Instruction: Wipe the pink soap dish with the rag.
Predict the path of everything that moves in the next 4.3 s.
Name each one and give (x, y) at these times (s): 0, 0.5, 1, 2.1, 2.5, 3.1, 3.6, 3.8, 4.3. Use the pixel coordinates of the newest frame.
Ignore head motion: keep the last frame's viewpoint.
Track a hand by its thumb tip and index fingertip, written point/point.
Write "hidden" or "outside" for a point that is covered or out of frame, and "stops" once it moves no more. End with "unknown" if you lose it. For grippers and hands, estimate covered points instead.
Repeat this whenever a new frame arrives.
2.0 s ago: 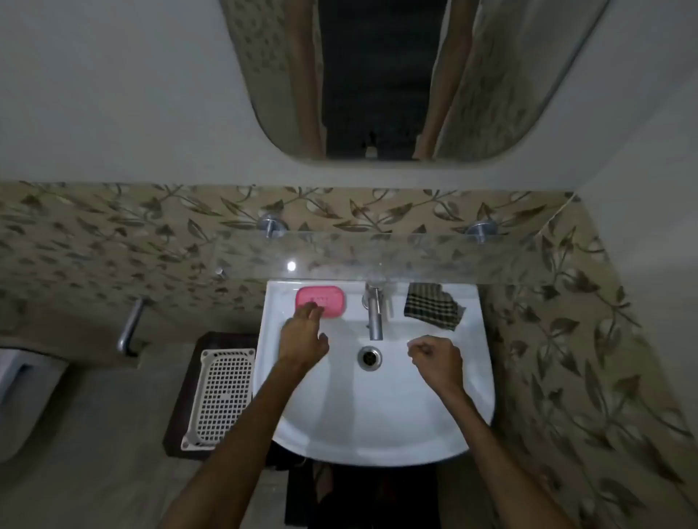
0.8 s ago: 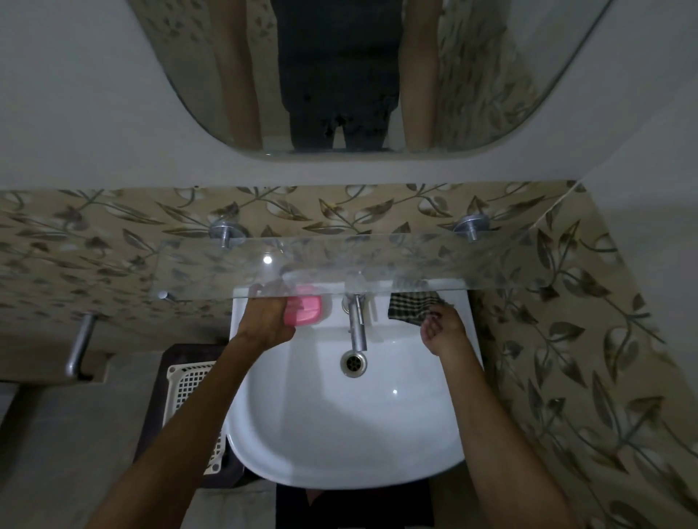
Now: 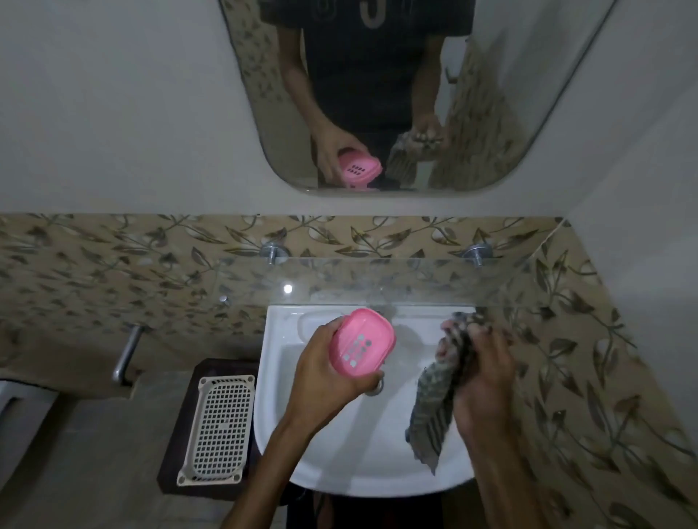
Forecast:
pink soap dish: (362, 342) (357, 332) (325, 338) (334, 337) (336, 328) (349, 311) stops
dark checkered rag: (438, 393) (389, 382) (370, 387) (381, 353) (369, 353) (390, 342) (393, 344) (383, 410) (401, 341)
left hand: (380, 378)/(350, 321) (381, 365)/(343, 293) (333, 363)/(339, 317) (325, 337)/(345, 309) (328, 326)/(345, 304) (343, 313)/(363, 284) (347, 315)/(362, 286) (349, 315)/(365, 288) (340, 316)/(354, 289)
right hand: (466, 328)/(459, 323) (389, 324)/(396, 327) (377, 321)/(377, 314) (361, 337)/(363, 328) (352, 337)/(354, 321) (366, 322)/(367, 313) (367, 320)/(368, 312) (379, 311)/(382, 301) (375, 319)/(377, 306)

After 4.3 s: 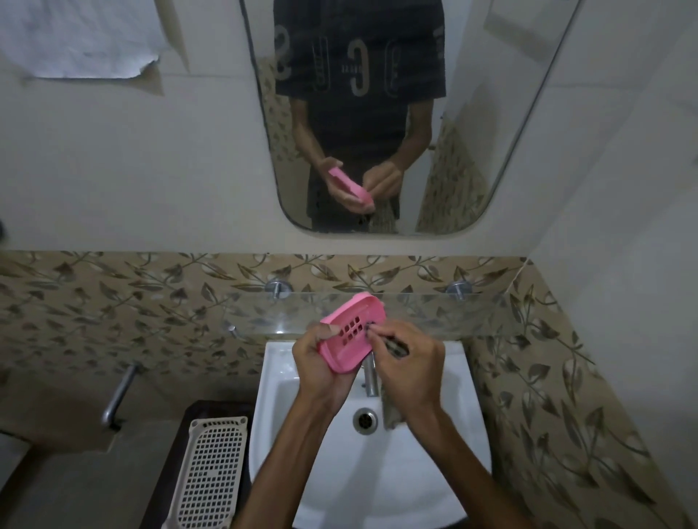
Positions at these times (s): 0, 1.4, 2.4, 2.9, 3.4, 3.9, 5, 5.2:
pink soap dish: (352, 330) (350, 330) (357, 329) (361, 329) (362, 323) (339, 320) (350, 307) (358, 307)
dark checkered rag: (394, 351) (355, 406) (396, 354) (394, 433) (361, 426) (388, 370) (393, 343) (398, 342)
left hand: (342, 333)/(353, 312) (339, 327)/(359, 311) (354, 336)/(364, 318) (358, 344)/(370, 328) (352, 308)/(358, 292) (335, 297)/(364, 297) (339, 285)/(372, 286) (345, 285)/(378, 286)
right hand: (371, 339)/(373, 327) (358, 346)/(355, 337) (359, 352)/(357, 345) (359, 354)/(356, 347) (351, 361)/(353, 346) (365, 355)/(356, 340) (369, 330)/(368, 320) (375, 332)/(374, 322)

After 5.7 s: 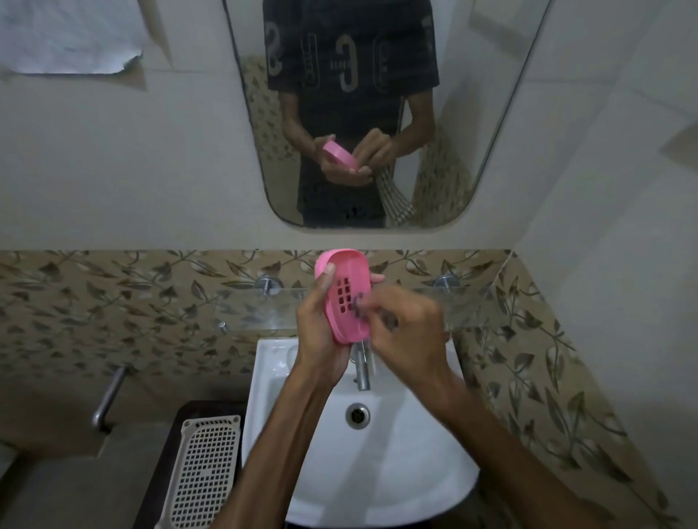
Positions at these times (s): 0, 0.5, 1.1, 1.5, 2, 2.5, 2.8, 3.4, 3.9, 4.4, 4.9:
pink soap dish: (345, 294) (348, 296) (343, 297) (346, 296) (344, 297) (345, 295) (349, 302) (349, 298) (342, 316) (348, 316) (357, 316)
dark checkered rag: (385, 320) (392, 332) (366, 379) (383, 338) (381, 339) (378, 340) (362, 406) (375, 354) (390, 378) (390, 338) (400, 326)
left hand: (335, 271)/(363, 270) (335, 274)/(368, 267) (329, 275)/(371, 270) (345, 273)/(366, 270) (348, 275)/(368, 267) (350, 279)/(365, 264) (354, 286)/(366, 267) (334, 276)/(361, 271) (332, 298)/(365, 289) (341, 324)/(368, 283) (352, 326)/(372, 283)
right hand: (368, 308)/(365, 300) (364, 323)/(365, 313) (359, 316)/(358, 304) (359, 328)/(358, 316) (358, 329)/(354, 320) (355, 333)/(350, 325) (359, 332)/(357, 325) (356, 337)/(354, 320) (378, 343)/(363, 334) (367, 335)/(369, 320) (387, 316)/(384, 305)

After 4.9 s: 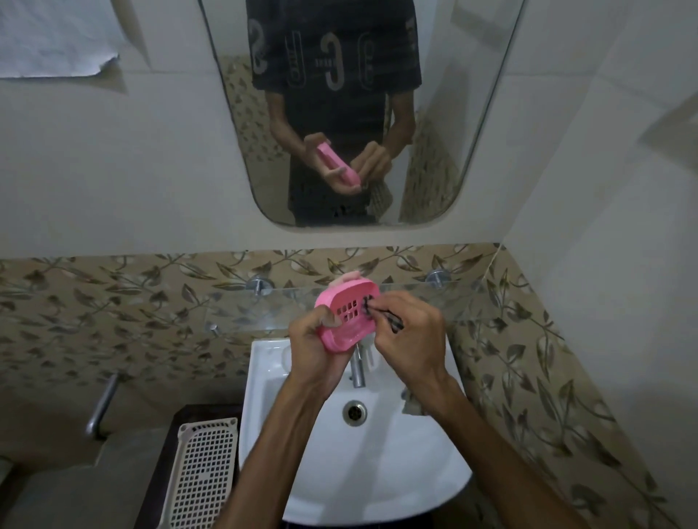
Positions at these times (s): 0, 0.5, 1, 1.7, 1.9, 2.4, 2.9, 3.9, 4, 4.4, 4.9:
pink soap dish: (347, 313) (344, 310) (345, 308) (342, 303) (339, 304) (339, 304) (340, 310) (343, 312) (343, 312) (342, 303) (341, 294)
dark checkered rag: (390, 322) (386, 380) (369, 372) (385, 382) (399, 389) (378, 374) (372, 374) (387, 333) (395, 385) (380, 379) (381, 317)
left hand: (341, 324)/(361, 280) (339, 323)/(361, 280) (343, 321)/(359, 276) (333, 299)/(352, 269) (333, 301)/(351, 269) (329, 304)/(347, 271) (334, 308)/(354, 275) (333, 312)/(353, 275) (334, 313)/(354, 274) (334, 304)/(350, 269) (336, 291)/(347, 260)
right hand: (377, 312)/(374, 302) (369, 323)/(369, 311) (367, 318)/(368, 306) (369, 310)/(369, 299) (365, 309)/(365, 297) (358, 303)/(357, 290) (354, 305)/(355, 291) (364, 324)/(366, 314) (365, 321)/(366, 310) (355, 314)/(358, 303) (361, 310)/(366, 295)

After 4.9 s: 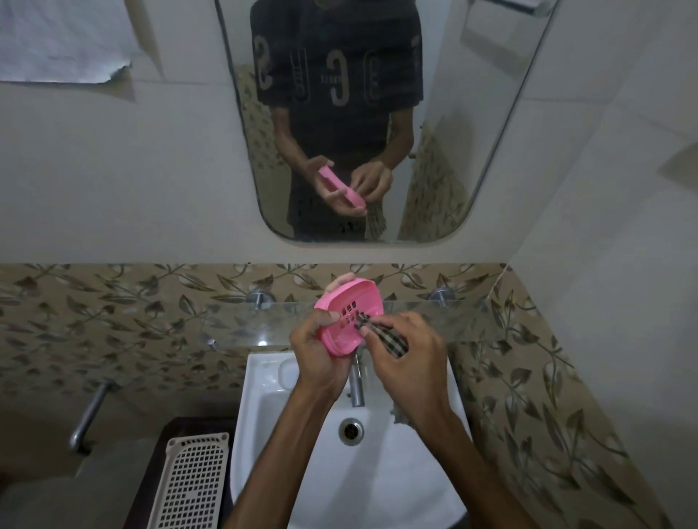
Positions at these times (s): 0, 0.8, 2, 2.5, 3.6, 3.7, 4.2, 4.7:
dark checkered rag: (388, 339) (388, 334) (383, 410) (397, 398) (365, 401) (361, 399) (369, 342) (367, 334)
left hand: (345, 313)/(355, 279) (340, 326)/(355, 283) (339, 325)/(352, 285) (337, 332)/(362, 309) (331, 317)/(360, 297) (330, 316)/(362, 299) (328, 307)/(363, 291) (333, 304)/(359, 297)
right hand: (368, 331)/(374, 316) (371, 328)/(370, 315) (361, 329)/(358, 326) (367, 327)/(367, 320) (350, 323)/(353, 312) (331, 341)/(332, 327) (340, 334)/(340, 320) (342, 328)/(341, 314)

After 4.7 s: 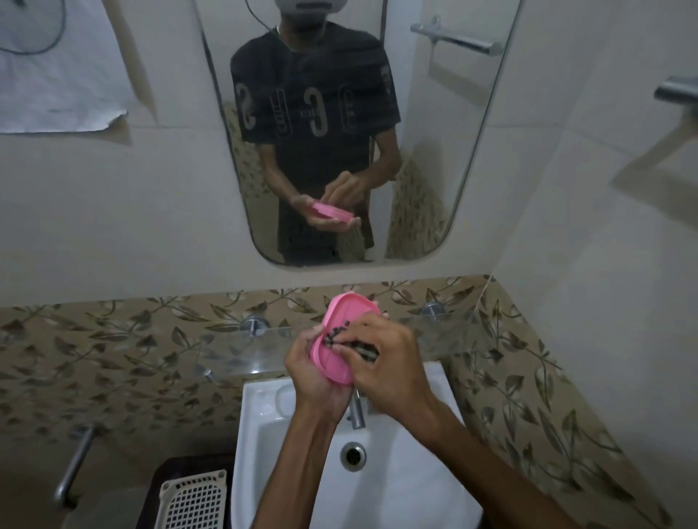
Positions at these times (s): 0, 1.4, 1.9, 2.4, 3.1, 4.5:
pink soap dish: (342, 333) (337, 330) (341, 323) (343, 347) (349, 349) (323, 402)
dark checkered rag: (363, 351) (357, 405) (369, 372) (389, 396) (372, 368) (363, 382)
left hand: (329, 325)/(353, 316) (324, 316)/(343, 317) (333, 313)/(337, 305) (362, 362)/(363, 307) (353, 373)/(359, 316) (350, 377)/(369, 355)
right hand: (338, 347)/(336, 334) (348, 344)/(345, 337) (342, 358)/(342, 343) (358, 306)/(359, 300) (344, 354)/(344, 347) (330, 364)/(329, 356)

